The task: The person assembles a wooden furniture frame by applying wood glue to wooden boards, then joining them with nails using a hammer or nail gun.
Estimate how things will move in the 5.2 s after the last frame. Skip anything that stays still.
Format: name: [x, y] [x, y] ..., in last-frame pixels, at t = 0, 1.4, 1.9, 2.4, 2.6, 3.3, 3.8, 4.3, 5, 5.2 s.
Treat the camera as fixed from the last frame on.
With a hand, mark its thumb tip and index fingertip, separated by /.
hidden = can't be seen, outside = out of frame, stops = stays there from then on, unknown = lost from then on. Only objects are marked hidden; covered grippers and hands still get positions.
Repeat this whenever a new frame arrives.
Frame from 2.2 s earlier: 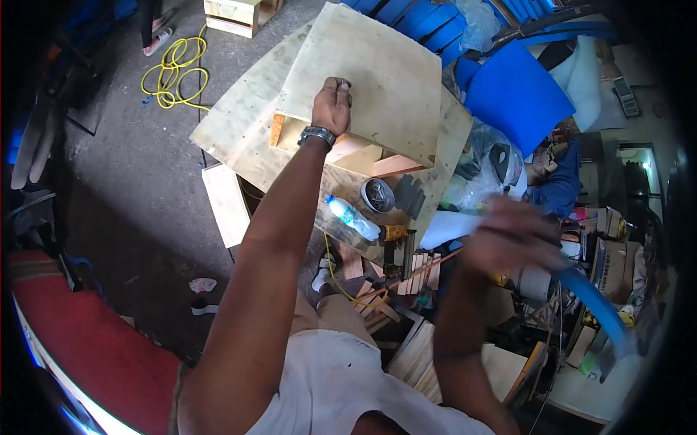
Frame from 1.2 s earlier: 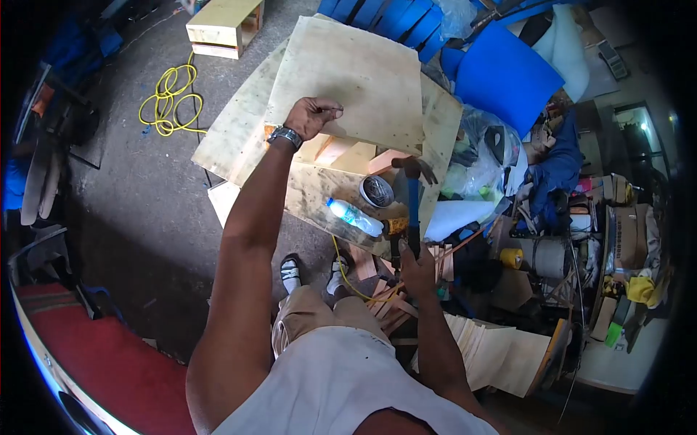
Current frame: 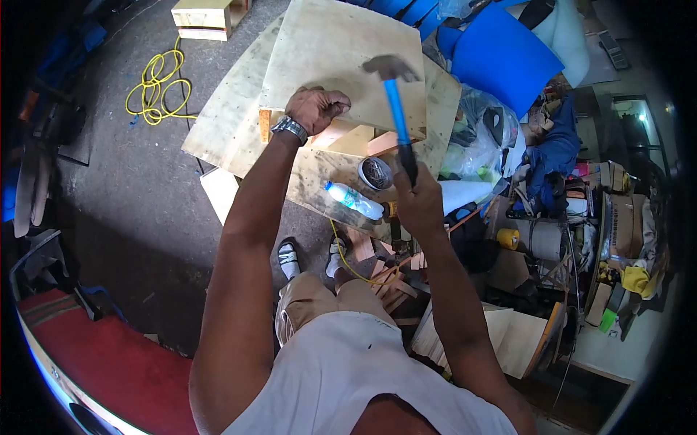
blue-handled claw hammer: [397, 117] [576, 63] [508, 76] [438, 127] [381, 140] [425, 170] stops
plastic glue bottle with blue cap: [354, 200] [354, 200] [354, 200] [354, 200] [354, 200] [357, 208] [434, 132] [408, 132] stops
left hand: [345, 107]/[345, 103] [302, 79]/[305, 60] [303, 81]/[306, 61] [302, 72]/[303, 58] [313, 73]/[306, 65] [346, 213]/[350, 199] [420, 147]/[411, 140] [433, 212]/[441, 206] [422, 240]/[423, 232] [423, 243]/[424, 233]
right hand: [393, 170]/[398, 173] [539, 123]/[534, 122] [429, 142]/[425, 138] [410, 179]/[414, 172] [397, 181]/[406, 182] [443, 201]/[447, 200] [392, 334]/[390, 335] [389, 333]/[392, 334] [493, 324]/[494, 327] [490, 324]/[489, 329]

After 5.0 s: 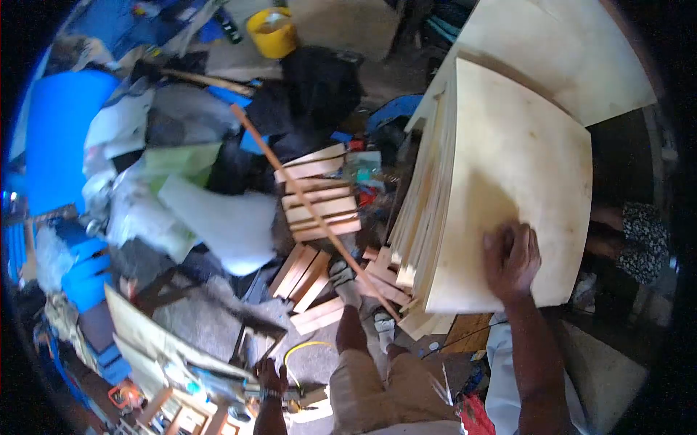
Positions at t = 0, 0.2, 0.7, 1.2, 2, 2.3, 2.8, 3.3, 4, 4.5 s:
plastic glue bottle with blue cap: [185, 381] [185, 381] [185, 381] [185, 381] [185, 381] [185, 381] [185, 381] [185, 381] [185, 381] [184, 405]
plywood box furniture frame: [180, 419] [180, 419] [180, 419] [180, 419] [180, 419] [180, 419] outside outside stops
short wooden board: [327, 229] [327, 229] [327, 229] [329, 233] outside outside outside outside outside outside
left hand: [284, 367]/[274, 361] [289, 352]/[276, 344] [340, 206]/[332, 190] [349, 226]/[343, 219] outside outside outside outside outside outside
right hand: [493, 236]/[506, 230] [488, 242]/[505, 237] [516, 251]/[535, 243] [513, 229]/[526, 224] [426, 240]/[424, 222] outside outside outside [209, 399]/[209, 385] [182, 407]/[183, 401]

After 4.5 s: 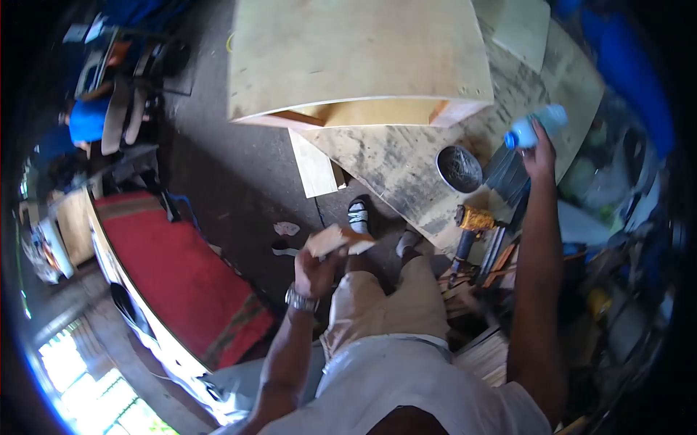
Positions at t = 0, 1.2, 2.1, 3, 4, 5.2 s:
plastic glue bottle with blue cap: [536, 126] [638, 252] outside [554, 418] outside hidden
short wooden board: [341, 241] [352, 185] [370, 217] [365, 234] [338, 236] [165, 237]
left hand: [346, 250]/[338, 233] [335, 224]/[331, 203] [356, 282]/[328, 251] [343, 302]/[314, 273] [315, 294]/[286, 265] [137, 270]/[149, 262]
right hand: [536, 121]/[531, 118] [538, 303]/[590, 218] [341, 411]/[376, 409] [400, 394]/[476, 388] [323, 403]/[353, 434] unknown

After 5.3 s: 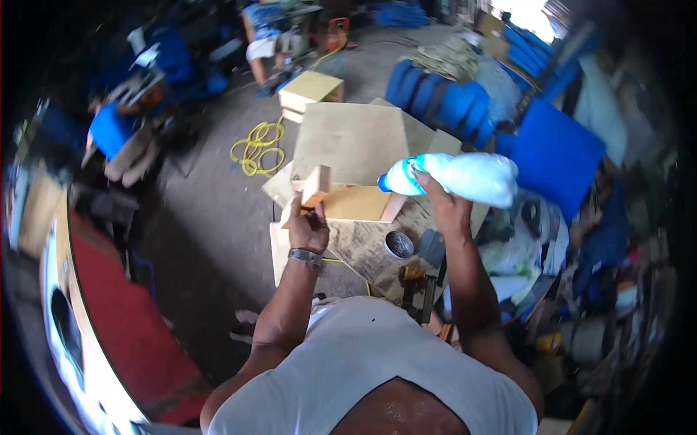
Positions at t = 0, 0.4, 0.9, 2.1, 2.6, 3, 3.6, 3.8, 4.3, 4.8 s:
plastic glue bottle with blue cap: [450, 177] [376, 173] [373, 165] [435, 215] [441, 212] stops
short wooden board: [307, 196] [293, 213] [300, 210] [334, 249] [341, 212] [346, 200] [351, 198] [351, 198] [341, 197] [350, 198]
left hand: [296, 194]/[306, 193] [286, 211]/[295, 208] [291, 208]/[300, 207] [346, 258]/[339, 247] [352, 218]/[351, 212] [351, 208]/[349, 204] [354, 205]/[353, 193] [353, 205]/[354, 195] [343, 207]/[342, 202] [352, 205]/[352, 198]
right hand: [425, 175]/[427, 164] [338, 183]/[343, 173] [343, 182]/[343, 167] [438, 211]/[433, 214] [432, 267]/[434, 265] [403, 325]/[407, 325] [406, 330]/[411, 328] [408, 322]/[414, 319] [441, 275]/[450, 273] [450, 258]/[458, 262]

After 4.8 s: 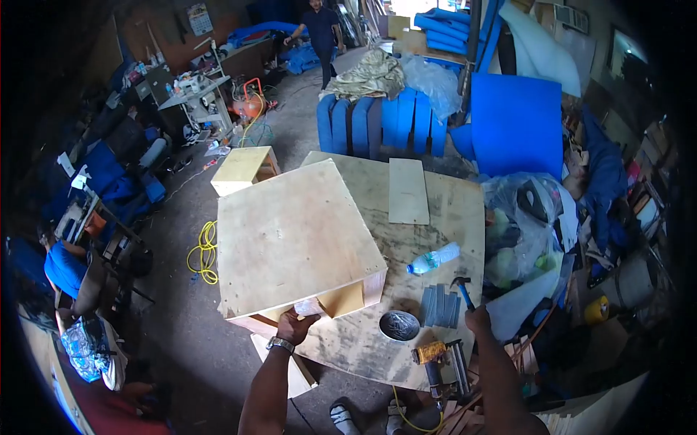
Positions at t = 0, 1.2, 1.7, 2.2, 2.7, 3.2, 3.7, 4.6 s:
blue-handled claw hammer: [466, 297] [363, 336] [357, 327] [381, 400] [382, 358] stops
yellow pneumatic nail gun: [438, 366] [438, 366] [438, 366] [438, 366] [438, 359] [442, 360] [353, 300] [330, 289]
left hand: [318, 318]/[315, 308] [314, 313]/[315, 304] [312, 313]/[313, 304] [314, 313]/[313, 305] [315, 314]/[307, 315] [313, 312]/[310, 307] [313, 313]/[310, 303] [307, 334]/[297, 322]
right hand: [467, 312]/[477, 310] [365, 322]/[371, 319] [368, 324]/[374, 318] [385, 415]/[395, 410] [419, 375]/[432, 360] [438, 373]/[446, 364] [318, 301]/[333, 320] [276, 288]/[306, 305]

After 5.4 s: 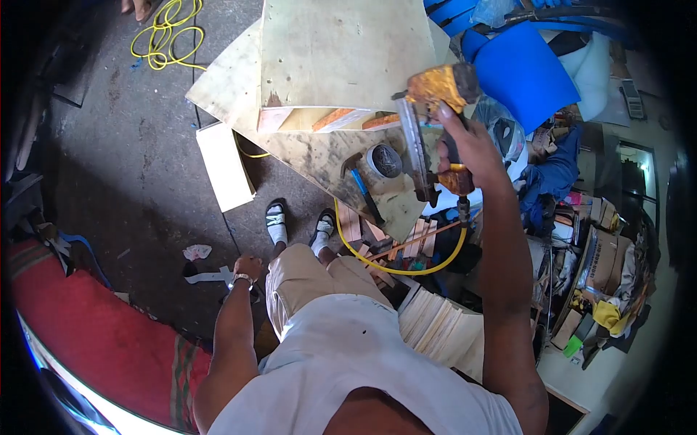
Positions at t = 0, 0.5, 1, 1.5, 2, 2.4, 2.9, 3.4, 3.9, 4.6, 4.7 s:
yellow pneumatic nail gun: [437, 117] [444, 221] [446, 232] [450, 236] [438, 253] [450, 245] [444, 242] [451, 234] [444, 240] [446, 233] [445, 232]
gray strip of brad nails: hidden hidden [412, 154] [412, 154] [421, 156] [424, 159] [449, 173] [478, 179] [435, 158] [467, 202] [471, 205]
left hand: [260, 258]/[252, 256] [417, 234]/[412, 205] [431, 244]/[441, 229] [430, 192]/[424, 183] [423, 158]/[415, 146] [426, 157]/[421, 149] [450, 162]/[449, 160] [478, 166]/[482, 168] [437, 153]/[434, 153] [467, 196]/[470, 186] [471, 199]/[470, 190]
right hand: [443, 110]/[433, 129] [460, 226]/[444, 222] [467, 235]/[453, 230] [471, 243]/[459, 236] [458, 260]/[442, 252] [472, 253]/[457, 241] [467, 251]/[452, 236] [476, 246]/[460, 229] [467, 248]/[454, 236] [469, 242]/[456, 233] [468, 241]/[454, 231]

